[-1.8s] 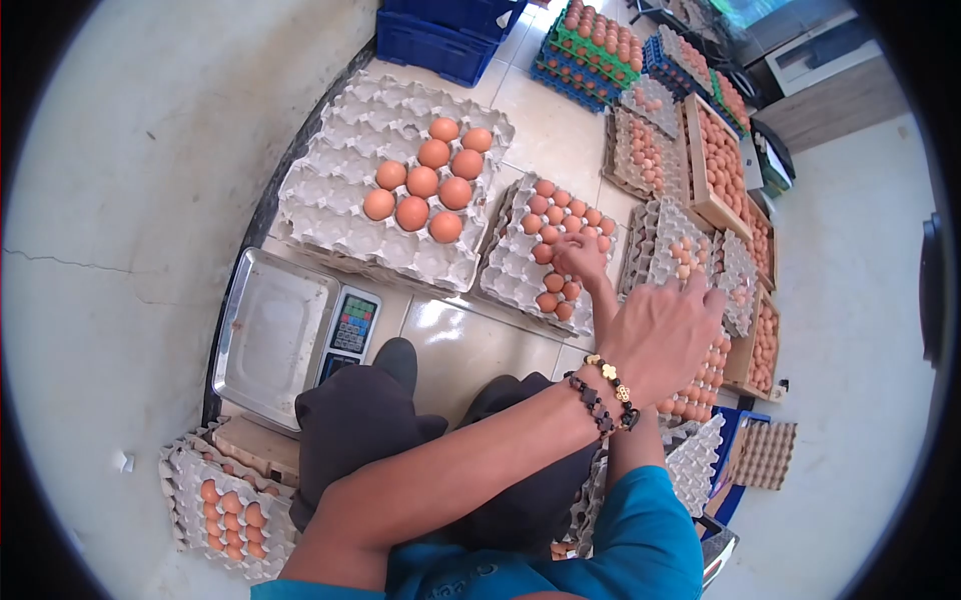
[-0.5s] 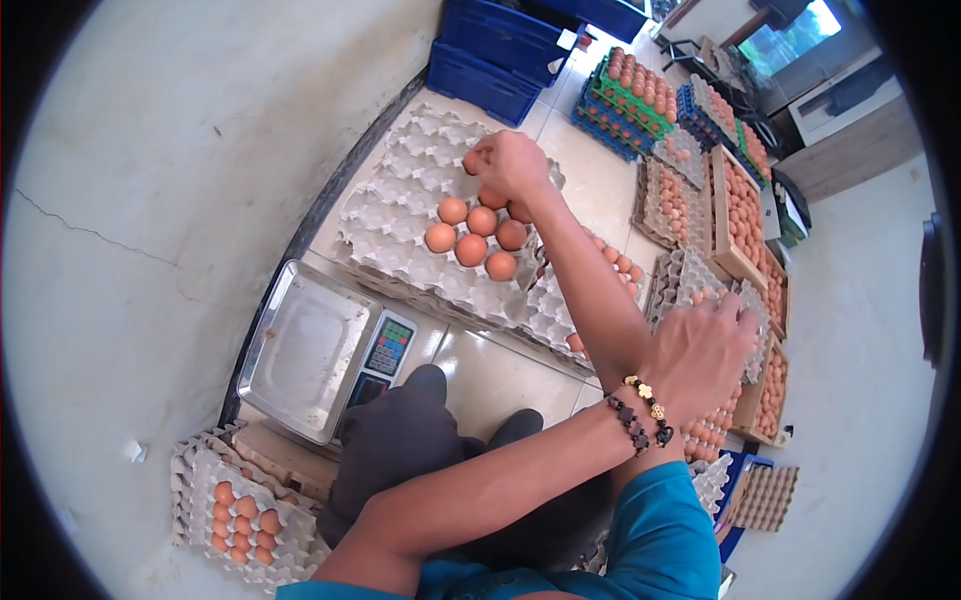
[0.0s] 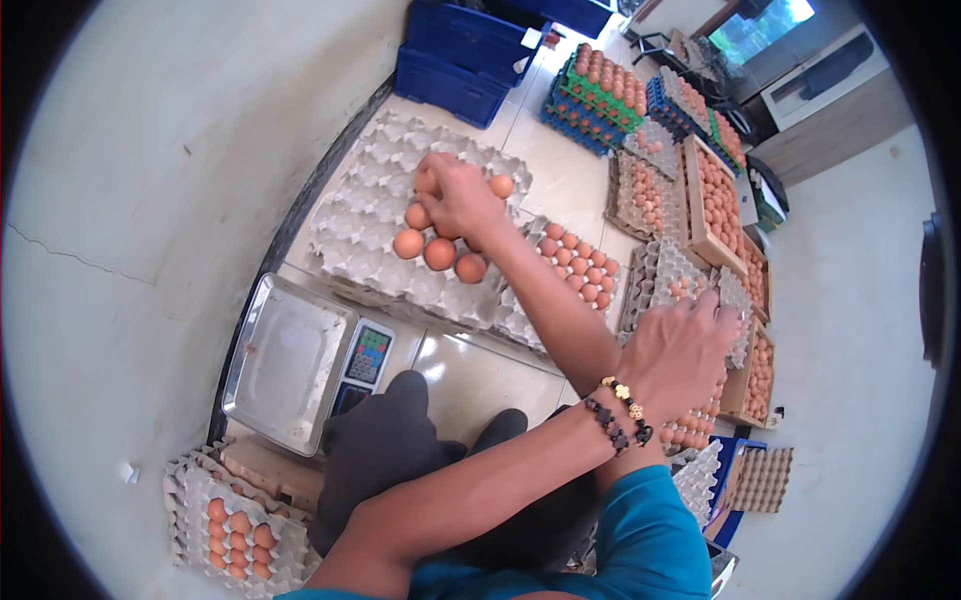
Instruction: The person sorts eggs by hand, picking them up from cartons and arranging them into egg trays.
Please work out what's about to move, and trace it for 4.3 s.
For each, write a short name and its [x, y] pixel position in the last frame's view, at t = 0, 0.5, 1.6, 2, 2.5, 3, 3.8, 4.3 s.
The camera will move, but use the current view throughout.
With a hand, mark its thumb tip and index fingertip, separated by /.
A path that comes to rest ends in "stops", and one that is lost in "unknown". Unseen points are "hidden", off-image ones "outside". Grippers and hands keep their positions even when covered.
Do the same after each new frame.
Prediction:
brown egg: hidden hidden hidden hidden hidden [638, 333] [515, 495] [345, 548]
brown egg: hidden hidden hidden [610, 325] [622, 341] [639, 363] [585, 518] [515, 378]
left hand: [714, 341]/[715, 324] [707, 360]/[710, 342] [664, 429]/[671, 419] [658, 432]/[671, 420] [658, 428]/[666, 420] [660, 342]/[680, 317] [513, 490]/[534, 459] [312, 537]/[366, 527]
right hand: [428, 196]/[426, 171] [585, 245]/[584, 244] [582, 306]/[595, 308] [623, 325]/[606, 317] [596, 315]/[609, 323] [655, 330]/[634, 324] [563, 519]/[579, 474] [498, 381]/[503, 332]

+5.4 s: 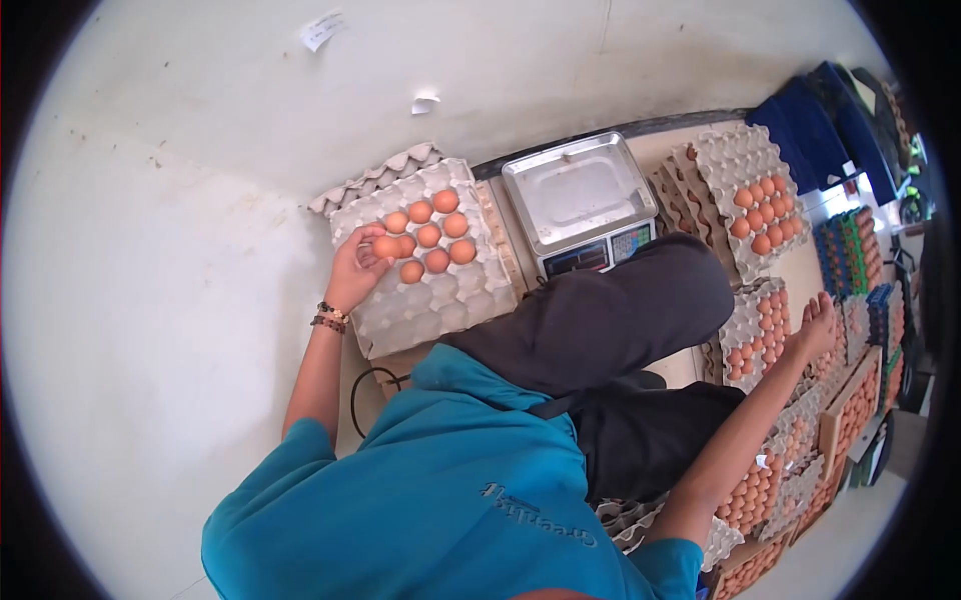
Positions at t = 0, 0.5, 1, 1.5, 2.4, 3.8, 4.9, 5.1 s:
brown egg: [769, 355] [769, 355] [769, 355] [769, 355] [769, 355] [772, 355] [817, 322] [831, 301]
pale brown egg: [770, 369] [770, 369] [770, 369] [770, 369] [770, 369] hidden [824, 340] [832, 338]
left hand: [393, 259]/[385, 232] [394, 285]/[385, 273] [604, 200]/[592, 187] [626, 256]/[635, 213] [655, 318]/[669, 247] [778, 308]/[785, 309] [817, 340]/[840, 320] [837, 319]/[841, 306]
right hand: [825, 301]/[824, 294] [847, 354]/[854, 355] [698, 564]/[710, 563] outside outside [772, 358]/[776, 358] [823, 326]/[816, 327] [853, 320]/[840, 312]

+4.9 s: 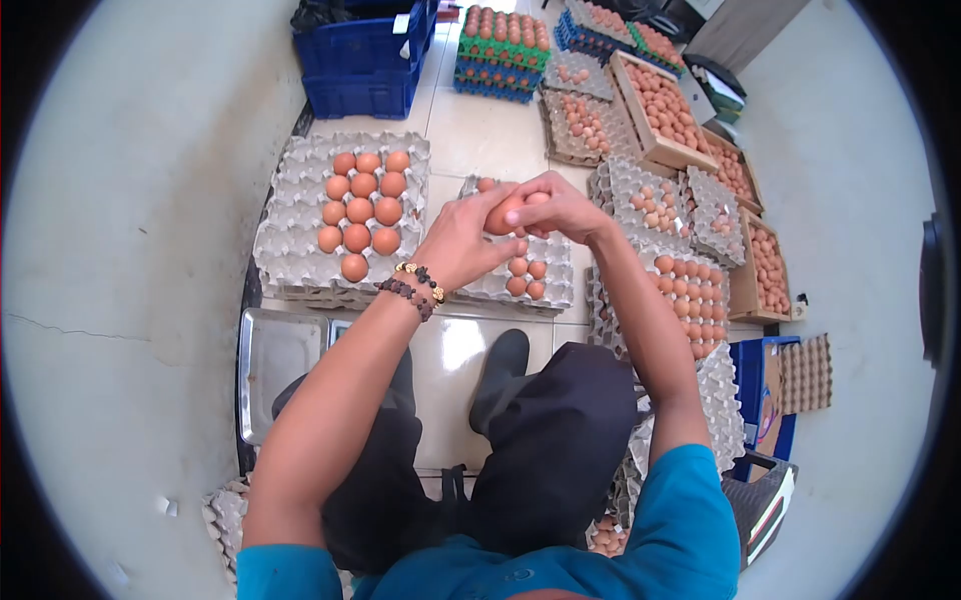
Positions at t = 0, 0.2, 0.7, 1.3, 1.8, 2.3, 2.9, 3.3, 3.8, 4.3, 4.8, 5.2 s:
brown egg: [502, 216] [475, 200] [471, 231] [417, 246] [331, 274] [319, 262] [307, 251] [325, 267] stops
pale brown egg: [536, 202] [535, 204] [519, 217] [461, 209] [359, 263] [386, 269] stops
brown egg: [542, 214] [542, 214] [542, 214] [542, 214] [542, 214] [542, 214] [542, 214] [542, 214] [542, 214] [542, 214] [540, 213] [574, 205]
left hand: [516, 245]/[514, 181] [498, 209]/[494, 175] [475, 179]/[495, 188] [447, 195]/[459, 183] [368, 274]/[364, 248] [387, 281]/[377, 261] [318, 260]/[310, 236] [328, 279]/[329, 256] [381, 286]/[387, 264] [386, 266]/[391, 234] [489, 368]/[496, 325] [489, 355]/[490, 312]
right hand: [509, 213]/[509, 216] [522, 164]/[503, 177] [512, 242]/[518, 188] [486, 238]/[500, 196] [542, 213]/[541, 191] [562, 201]/[547, 196] [574, 192]/[558, 193] [599, 190]/[581, 190] [611, 186]/[590, 189] [559, 233]/[560, 229] [546, 221]/[547, 210] [573, 191]/[565, 189]

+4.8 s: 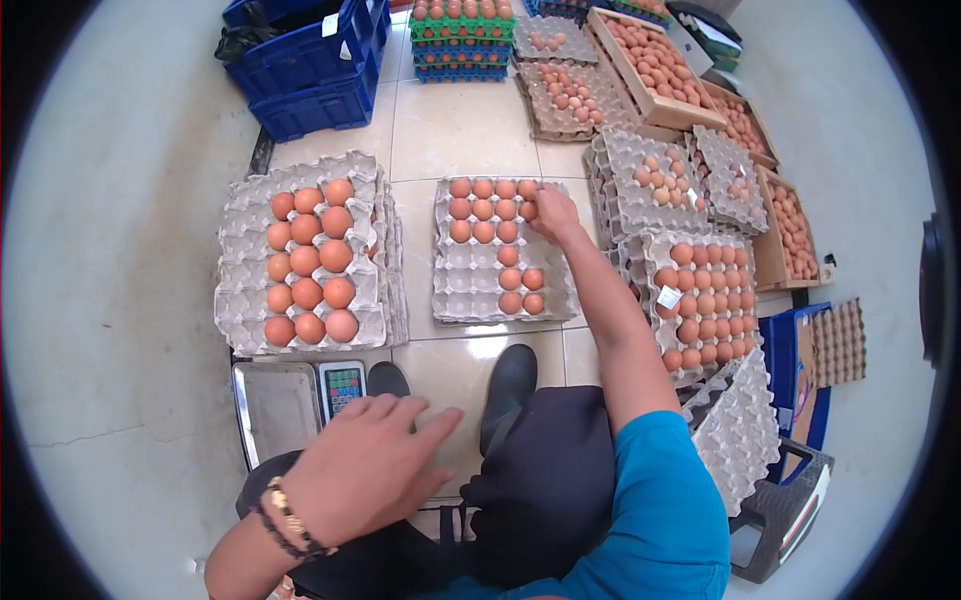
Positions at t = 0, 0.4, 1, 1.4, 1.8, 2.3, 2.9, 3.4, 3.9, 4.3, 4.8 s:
brown egg: [527, 189] [527, 189] [529, 188] [428, 305] [364, 342] [328, 329] [199, 340] [233, 349] [206, 301] [233, 299] [232, 305]
brown egg: [529, 210] [566, 194] [538, 223] [467, 295] [407, 358] [376, 358] [218, 324] [251, 336] stops
left hand: [446, 473]/[453, 416] [454, 442]/[453, 386] [449, 425]/[447, 371] [379, 256]/[420, 240] [306, 257]/[417, 286] [370, 327]/[395, 294] [221, 332]/[215, 313] [251, 343]/[232, 341] [205, 297]/[209, 283] [235, 299]/[227, 285] [257, 403]/[256, 388]
right hand: [537, 219]/[536, 204] [563, 179]/[554, 178] [526, 199]/[529, 186] [455, 336]/[422, 299] [381, 289]/[362, 284] [363, 393]/[368, 326] [360, 360]/[366, 289] [375, 336]/[384, 283] [450, 276]/[456, 239] [611, 180]/[601, 186] [502, 195]/[502, 180]

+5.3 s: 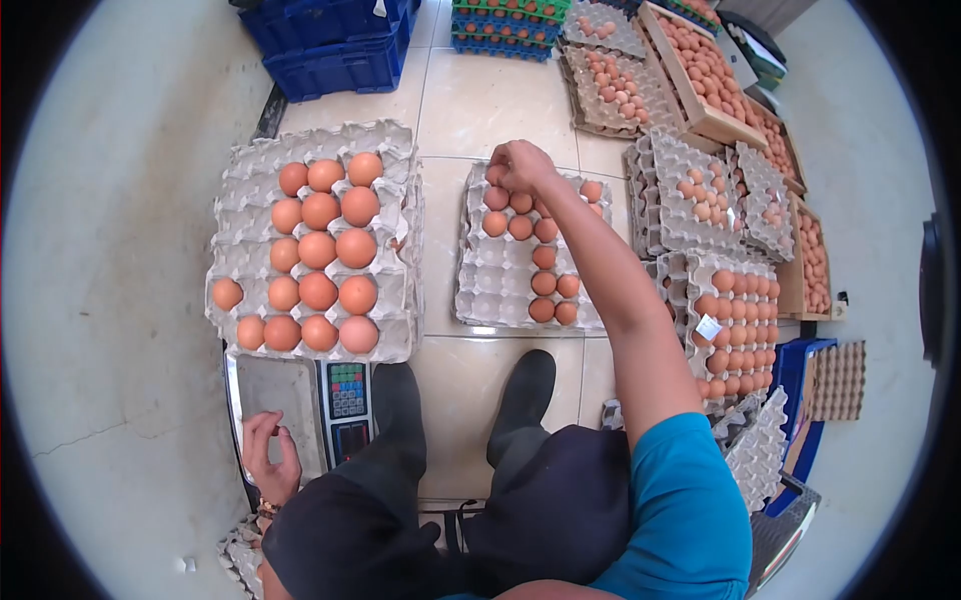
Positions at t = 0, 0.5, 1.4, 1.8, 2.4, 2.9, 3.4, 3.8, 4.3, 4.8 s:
brown egg: [495, 174] [520, 177] [481, 313] [336, 530] [323, 584] [319, 599] outside outside outside outside
brown egg: [529, 177] [533, 173] [552, 293] [554, 441] [499, 489] [400, 575] [198, 562] [181, 570] outside outside
left hand: [278, 433]/[277, 417] [288, 436]/[288, 420] [434, 426]/[403, 283] [293, 462]/[368, 310] [166, 454]/[348, 426] [326, 550]/[350, 475] [152, 571]/[174, 509] [185, 596]/[158, 548] outside outside
right hand: [503, 176]/[495, 164] [516, 157]/[505, 162] [491, 261]/[490, 288] [614, 378]/[459, 359] [468, 525]/[490, 447] [394, 574]/[374, 570] [449, 516]/[456, 425] [571, 412]/[518, 346] [512, 355]/[488, 317] [507, 345]/[485, 314]

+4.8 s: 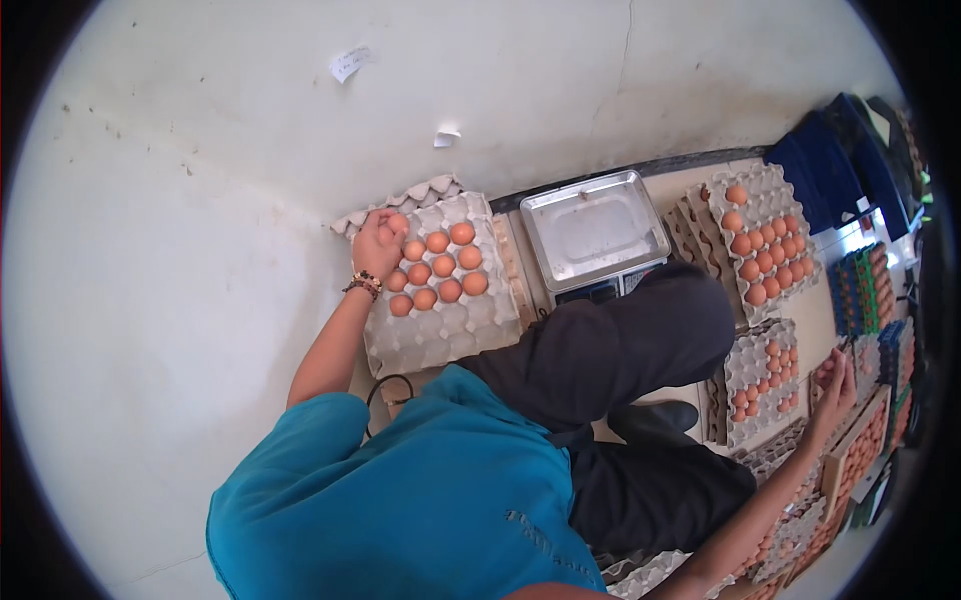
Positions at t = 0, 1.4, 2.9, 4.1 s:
brown egg: [743, 401] [743, 401] [786, 390] [803, 363]
brown egg: [743, 416] [743, 416] [783, 412] hidden
brown egg: [761, 411] [761, 411] hidden [790, 403]
left hand: [404, 229]/[391, 213] [387, 211]/[389, 192] [735, 253]/[746, 240] [800, 383]/[803, 377]
right hand: [843, 358]/[833, 351] [759, 425]/[763, 417] [791, 392]/[783, 393] [783, 404]/[782, 401]

